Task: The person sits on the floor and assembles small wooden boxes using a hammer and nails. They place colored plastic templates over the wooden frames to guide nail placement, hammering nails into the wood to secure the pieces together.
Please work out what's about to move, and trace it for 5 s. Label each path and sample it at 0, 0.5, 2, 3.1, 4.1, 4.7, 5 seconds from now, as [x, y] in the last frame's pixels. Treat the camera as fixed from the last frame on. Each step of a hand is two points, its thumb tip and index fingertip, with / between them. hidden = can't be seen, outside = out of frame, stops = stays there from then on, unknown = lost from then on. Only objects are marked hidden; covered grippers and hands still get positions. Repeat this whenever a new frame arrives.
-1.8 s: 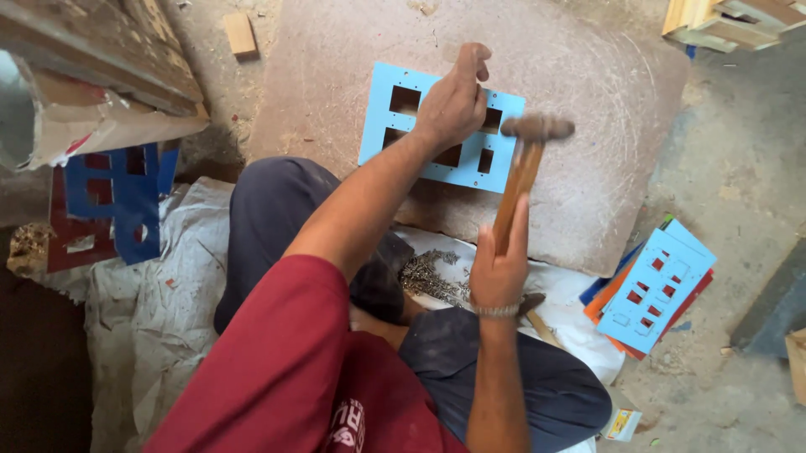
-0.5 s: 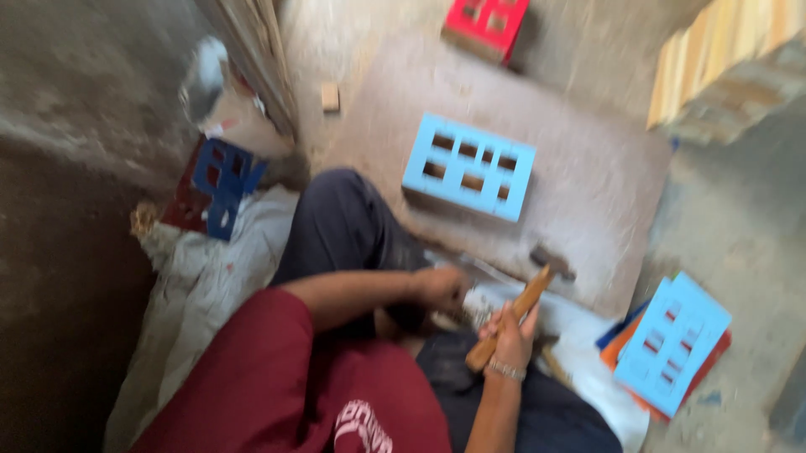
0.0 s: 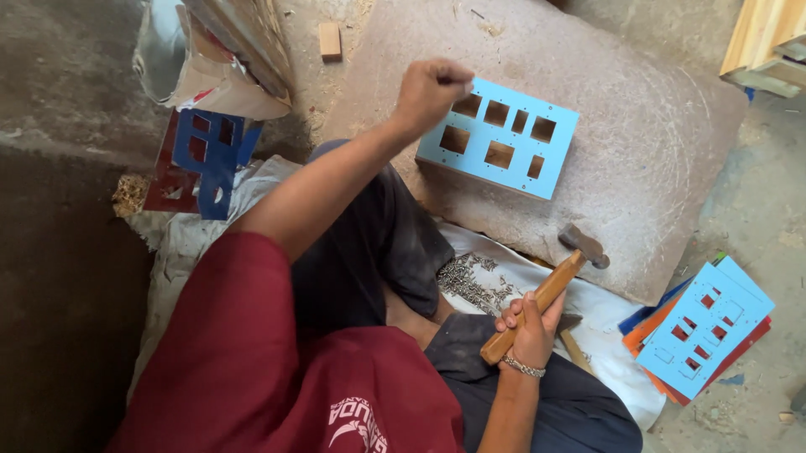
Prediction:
ball-peen hammer with wooden handle: [549, 288] [556, 285] [499, 111] [513, 93] [549, 287] [560, 269] [556, 264]
wooden box with light blue cutout top: [499, 140] [499, 140] [486, 132] [490, 132] [507, 171] outside outside
left hand: [472, 82]/[474, 78] [471, 73]/[476, 78] [466, 80]/[454, 51] [454, 73]/[452, 50] [450, 197]/[467, 200] [553, 26]/[560, 6] outside
right hand: [529, 294]/[558, 274] [527, 294]/[567, 281] [474, 170]/[505, 125] [484, 160]/[515, 118] [530, 292]/[563, 276] [540, 273]/[577, 265] [534, 267]/[569, 263]

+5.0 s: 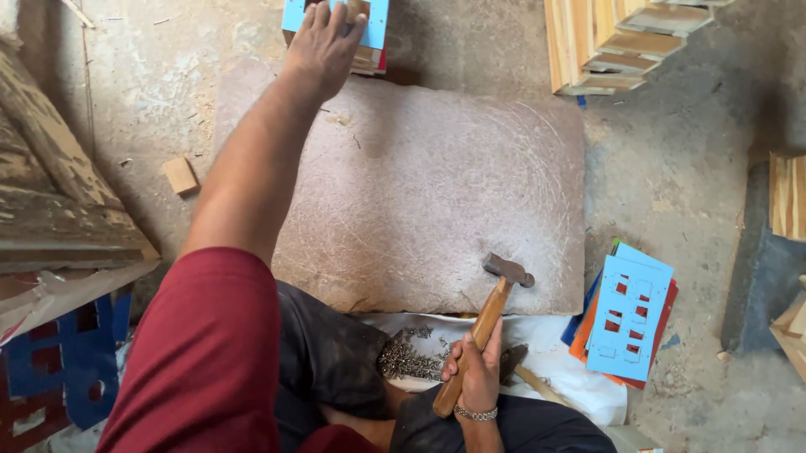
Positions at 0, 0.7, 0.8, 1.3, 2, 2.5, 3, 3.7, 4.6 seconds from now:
ball-peen hammer with wooden handle: [487, 322] [445, 312] [435, 313] [420, 318] [431, 304] [440, 315] [447, 308] [536, 240] [434, 317]
wooden box with light blue cutout top: [335, 15] [312, 18] stops
open wooden box: hidden hidden hidden hidden [506, 158] [374, 227] [365, 203] [374, 204] [402, 197]
left hand: [345, 49]/[362, 11] [532, 153]/[556, 141] [604, 97]/[627, 72] [631, 142]/[658, 121] [457, 218]/[470, 200] [356, 235]/[350, 203] [349, 224]/[354, 193] [357, 214]/[360, 198] [332, 224]/[326, 202]
right hand: [469, 335]/[498, 314] [454, 345]/[479, 323] [456, 346]/[469, 329] [452, 346]/[443, 337] [450, 330]/[442, 336] [443, 340]/[431, 330] [442, 334]/[433, 325] [487, 297]/[511, 289] [387, 403]/[402, 385]

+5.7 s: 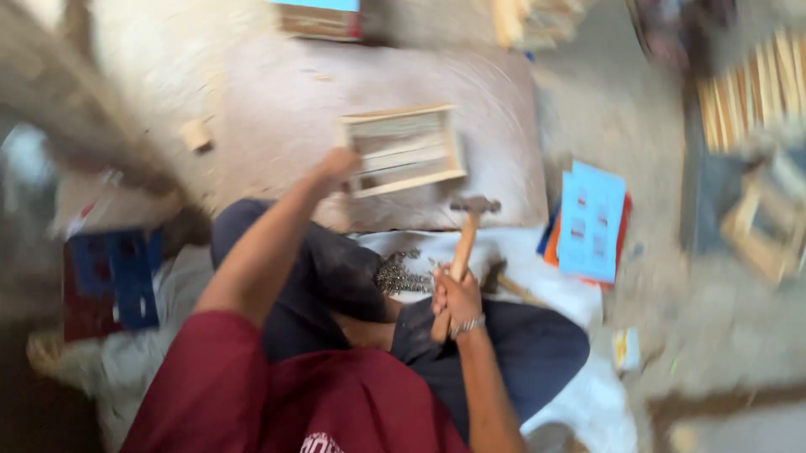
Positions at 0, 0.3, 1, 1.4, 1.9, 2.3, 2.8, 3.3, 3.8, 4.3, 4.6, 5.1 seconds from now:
ball-peen hammer with wooden handle: [461, 258] [505, 256] [522, 214] [534, 248] [526, 229] [616, 118] stops
light blue plastic template: [589, 226] [589, 226] [611, 226] [624, 237] [589, 225] [600, 246] stops
left hand: [361, 161]/[360, 169] [399, 140]/[382, 131] [605, 232]/[608, 229] [633, 253]/[639, 245] [581, 281]/[618, 252] [548, 313]/[559, 290] [536, 177]/[548, 163] [635, 248]/[631, 237] [633, 236]/[633, 199] [759, 67]/outside outside outside
right hand: [435, 270]/[442, 267] [461, 264]/[465, 263] [441, 262]/[446, 253] [474, 255]/[476, 255] [454, 277]/[489, 265] outside outside/[579, 446] outside [668, 310]/[681, 292] outside outside outside

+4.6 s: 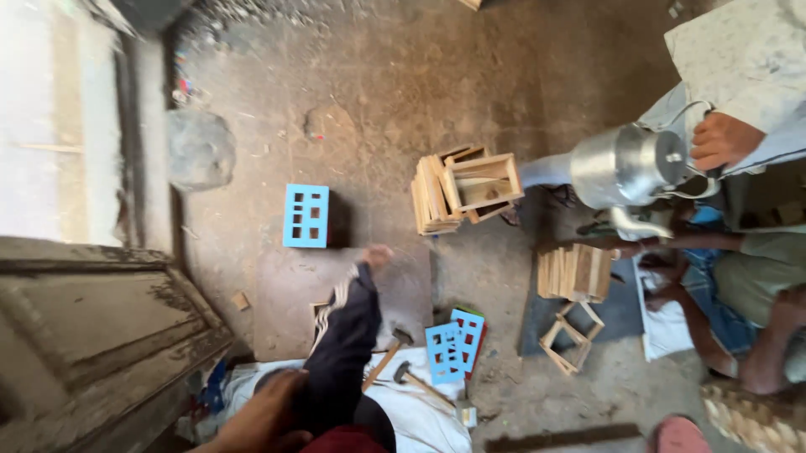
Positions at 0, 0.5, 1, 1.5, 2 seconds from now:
left hand: [302, 438]/[301, 374] [284, 417]/[261, 387] [272, 444]/[244, 423] [333, 331]/[313, 308] [237, 440]/[206, 436]
right hand: [476, 371]/[481, 366] [433, 399]/[438, 397] [405, 333]/[410, 335] [420, 330]/[422, 334] [361, 419]/[361, 408]

